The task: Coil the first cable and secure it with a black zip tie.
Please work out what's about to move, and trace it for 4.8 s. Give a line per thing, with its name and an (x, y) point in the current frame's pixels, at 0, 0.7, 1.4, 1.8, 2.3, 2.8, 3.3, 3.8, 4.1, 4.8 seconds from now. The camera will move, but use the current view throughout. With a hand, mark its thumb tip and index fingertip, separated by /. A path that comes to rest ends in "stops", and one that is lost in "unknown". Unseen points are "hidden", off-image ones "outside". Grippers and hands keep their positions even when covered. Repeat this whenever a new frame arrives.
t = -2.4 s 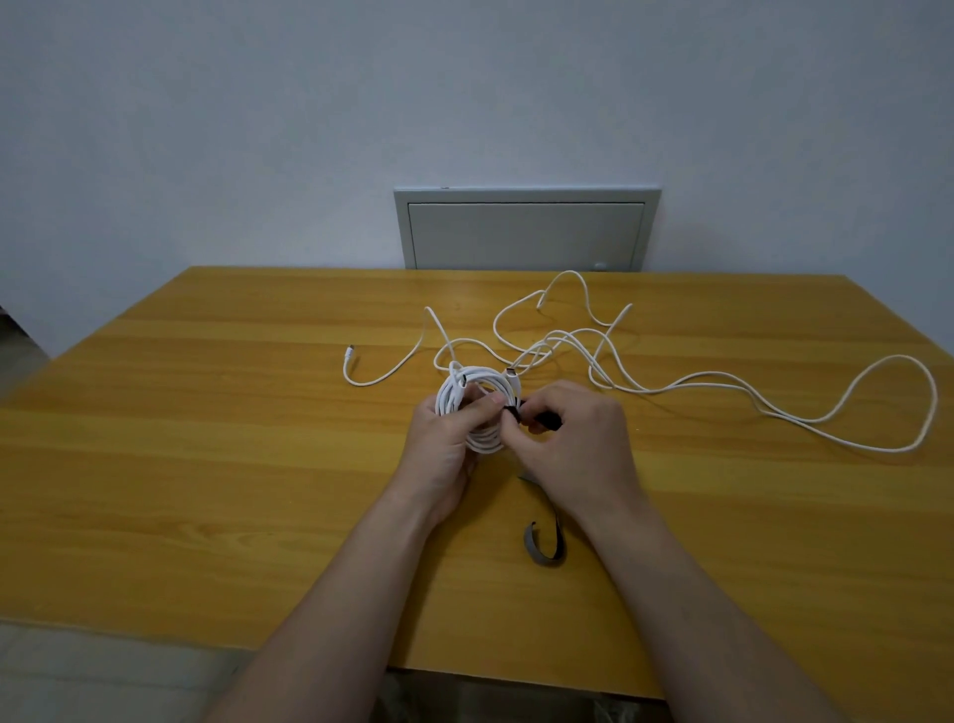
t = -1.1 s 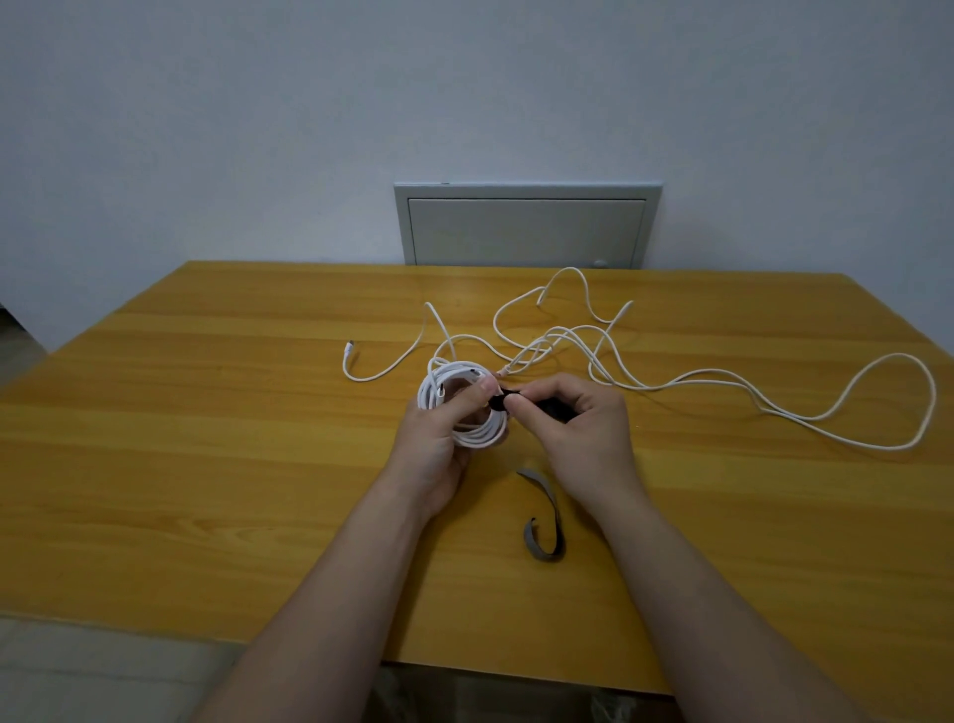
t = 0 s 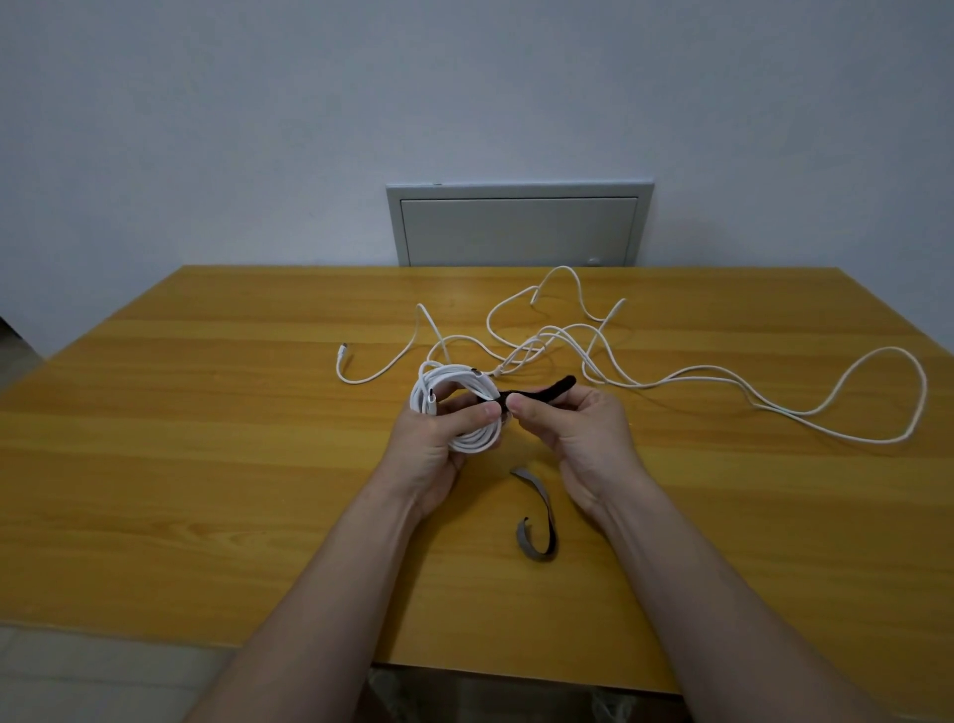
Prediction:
black cable tie strap: (534, 395) (508, 401) (482, 399) (502, 394) (534, 383) (603, 399) (546, 412) (554, 449) (548, 475) (526, 457)
left hand: (502, 415)/(492, 385) (491, 402)/(474, 383) (484, 399)/(466, 385) (489, 400)/(470, 384) (499, 405)/(487, 393) (452, 368)/(476, 370) (454, 368)/(490, 373) (463, 371)/(499, 378) (449, 354)/(483, 366) (408, 345)/(487, 369)
right hand: (507, 405)/(513, 397) (491, 408)/(492, 401) (487, 422)/(483, 395) (499, 400)/(495, 395) (554, 372)/(547, 376) (606, 362)/(608, 361) (501, 402)/(497, 400) (503, 393)/(516, 389) (499, 406)/(508, 402) (492, 398)/(490, 418)

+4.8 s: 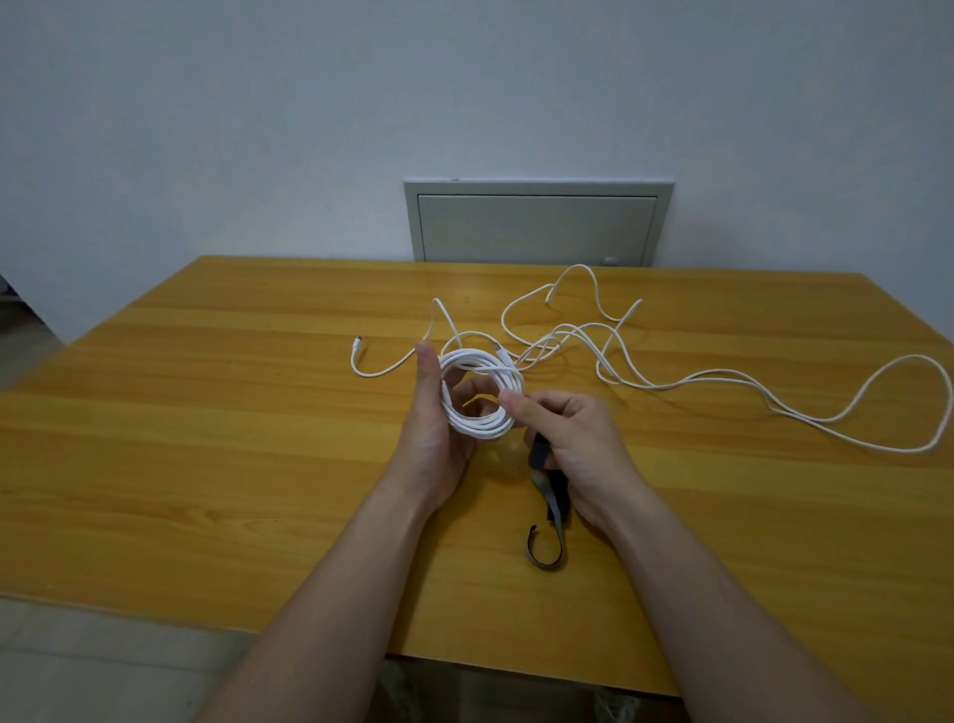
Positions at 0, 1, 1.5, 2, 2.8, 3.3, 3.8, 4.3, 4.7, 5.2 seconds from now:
white coiled cable: (481, 394) (480, 389) (496, 387) (496, 390) (473, 374) (484, 382) (482, 384) (491, 391) stops
black cable tie strap: (541, 455) (577, 412) (584, 394) (633, 389) (584, 401) (583, 400) (574, 400) (560, 408) (566, 367) (557, 402)
black and gray cable tie strap: (558, 528) (549, 487) (531, 481) (514, 460) (516, 449) stops
left hand: (426, 338)/(503, 365) (492, 391)/(506, 372) (543, 427)/(522, 385) (530, 443)/(515, 389) (500, 368)/(512, 361) (486, 355)/(507, 383) (491, 357)/(512, 376) (531, 407)/(511, 370) (530, 408)/(532, 359) (533, 412)/(525, 378)
right hand: (508, 394)/(505, 414) (593, 384)/(573, 364) (616, 335)/(561, 352) (672, 339)/(629, 343) (621, 342)/(589, 344) (618, 343)/(588, 337) (595, 348)/(567, 344) (565, 353)/(552, 370) (557, 362)/(540, 377) (561, 359)/(539, 363)

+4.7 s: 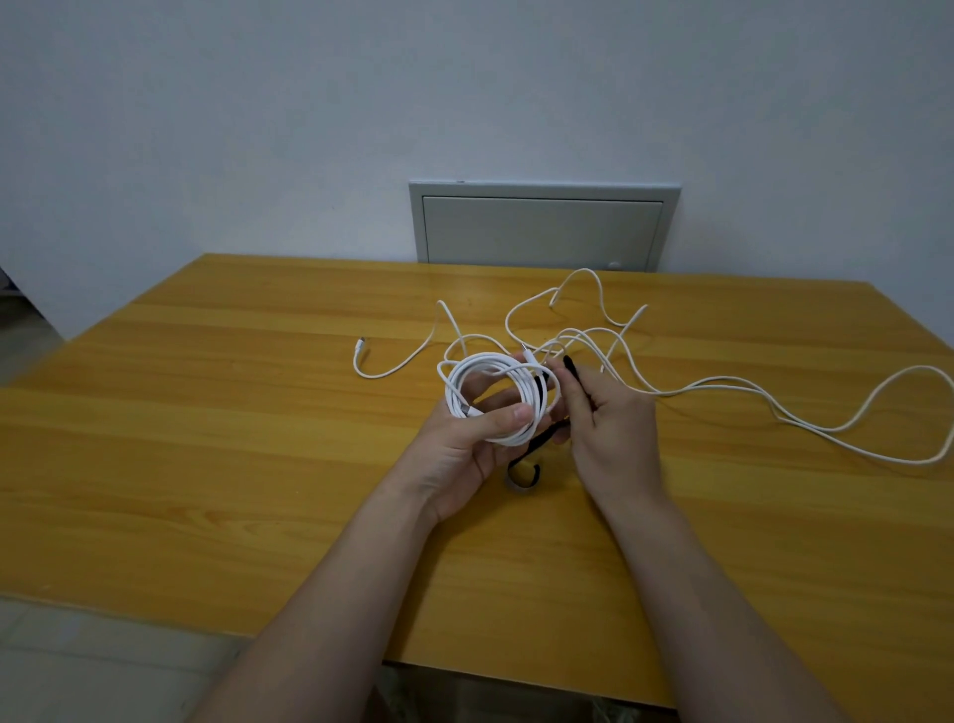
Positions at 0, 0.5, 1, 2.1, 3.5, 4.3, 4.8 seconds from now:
white coiled cable: (496, 397) (499, 399) (480, 387) (469, 385) (479, 396) (461, 384) (477, 385)
black cable tie strap: (571, 373) (562, 408) (544, 397) (535, 386) (521, 401) (510, 400) (505, 406)
left hand: (535, 414)/(537, 364) (538, 418)/(530, 383) (517, 392)/(508, 365) (515, 397)/(496, 380) (526, 415)/(523, 389) (514, 409)/(501, 388) (524, 421)/(518, 390)
right hand: (562, 368)/(545, 382) (566, 365)/(544, 369) (558, 367)/(525, 366) (545, 380)/(534, 360) (531, 401)/(530, 390) (517, 416)/(536, 404) (531, 411)/(524, 391)

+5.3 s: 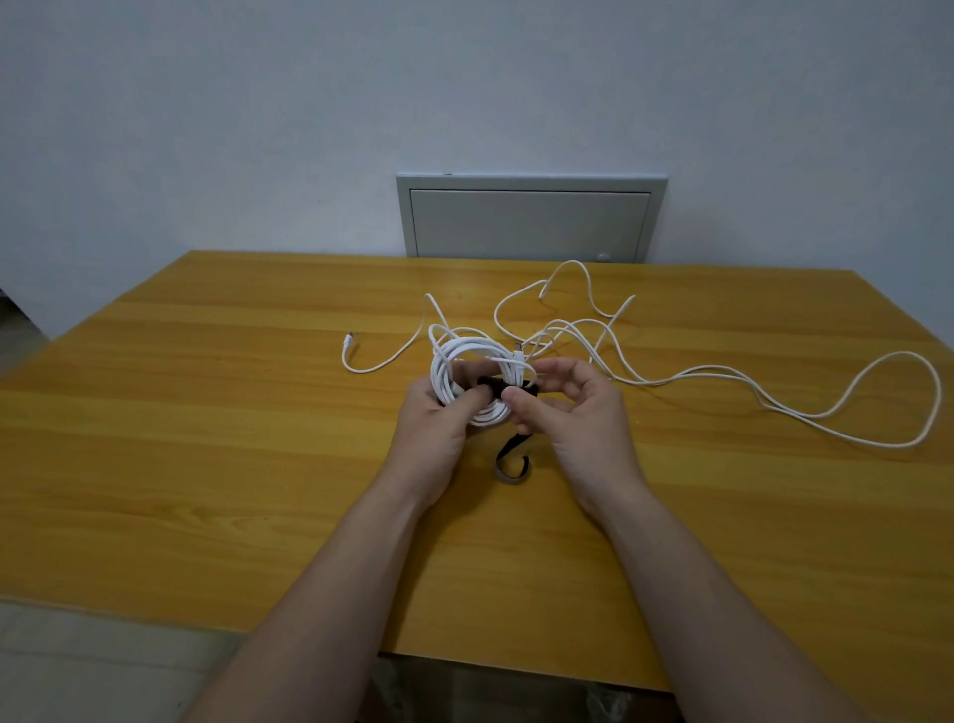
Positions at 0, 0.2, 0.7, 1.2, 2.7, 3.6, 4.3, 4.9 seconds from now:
white coiled cable: (477, 379) (476, 384) (486, 385) (492, 399) (508, 434) (521, 427) (537, 398) (541, 395)
black cable tie strap: (501, 388) (503, 392) (510, 394) (536, 400) (526, 390) (540, 380) (576, 366) (583, 365)
left hand: (494, 391)/(502, 370) (499, 393)/(503, 380) (485, 392)/(497, 381) (446, 344)/(472, 328) (502, 388)/(497, 393) (461, 362)/(462, 366) (516, 421)/(525, 411) (509, 414)/(503, 373)
right hand: (505, 394)/(528, 375) (502, 403)/(513, 387) (496, 402)/(494, 379) (502, 399)/(492, 401) (501, 400)/(499, 392) (515, 389)/(513, 381) (547, 363)/(542, 356) (552, 361)/(550, 355)

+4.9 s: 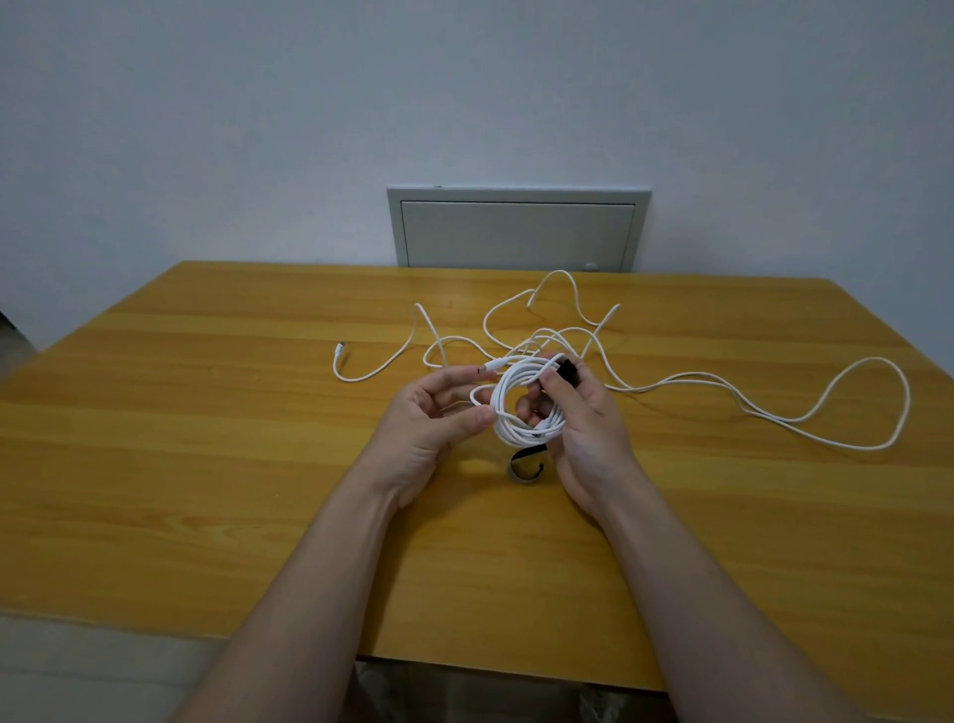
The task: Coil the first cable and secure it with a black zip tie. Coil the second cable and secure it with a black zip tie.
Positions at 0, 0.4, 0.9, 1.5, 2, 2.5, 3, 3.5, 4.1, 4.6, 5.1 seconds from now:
white coiled cable: (528, 402) (518, 411) (505, 421) (499, 423) (499, 421) (437, 437) (263, 414) (244, 431) stops
long white cable: (593, 349) (593, 349) (593, 349) (593, 349) (593, 349) (593, 349) (593, 349) (585, 353) (604, 339) (599, 323) (603, 343)
black cable tie strap: (568, 373) (553, 377) (539, 383) (536, 390) (535, 389) (436, 403) (256, 408) stops
left hand: (496, 422)/(490, 381) (497, 424)/(490, 400) (503, 434)/(487, 386) (512, 435)/(489, 400) (493, 383)/(492, 355) (457, 464)/(465, 394) (292, 423)/(266, 384) (366, 377)/(366, 375) (465, 321)/(488, 314) (500, 329)/(517, 324) (501, 349)/(528, 354)
right hand: (538, 370)/(535, 364) (526, 381)/(520, 365) (514, 390)/(507, 373) (508, 394)/(494, 375) (510, 395)/(498, 372) (424, 420)/(427, 403) (365, 436)/(375, 407) (441, 397)/(439, 367) (501, 362)/(497, 278) (537, 337)/(534, 323) (516, 334)/(506, 314)

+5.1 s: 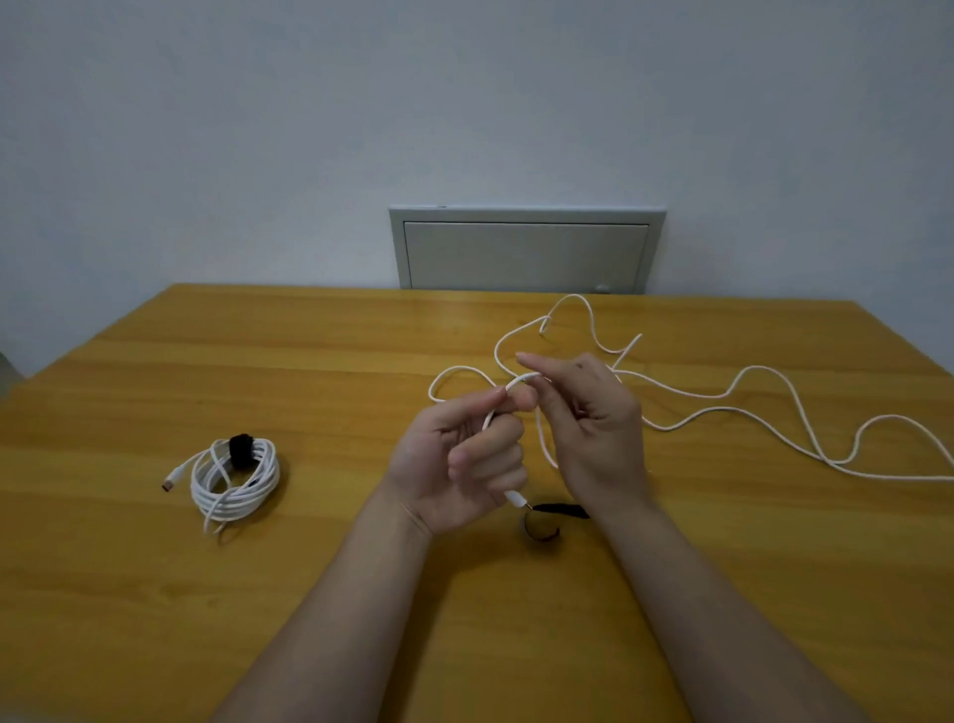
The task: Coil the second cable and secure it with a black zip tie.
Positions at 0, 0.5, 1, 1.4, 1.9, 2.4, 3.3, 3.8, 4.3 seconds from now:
left hand: (523, 394)/(556, 403) (433, 354)/(459, 321) (383, 349)/(391, 323) (454, 362)/(484, 360) (535, 420)/(479, 447) (456, 373)/(466, 328) (515, 403)/(489, 431) (522, 418)/(467, 442) (466, 363)/(507, 368)
right hand: (537, 374)/(526, 352) (516, 410)/(507, 409) (497, 416)/(507, 428) (495, 417)/(515, 444) (536, 389)/(551, 397) (509, 414)/(502, 411) (519, 396)/(552, 430) (522, 390)/(560, 434) (534, 385)/(543, 433)

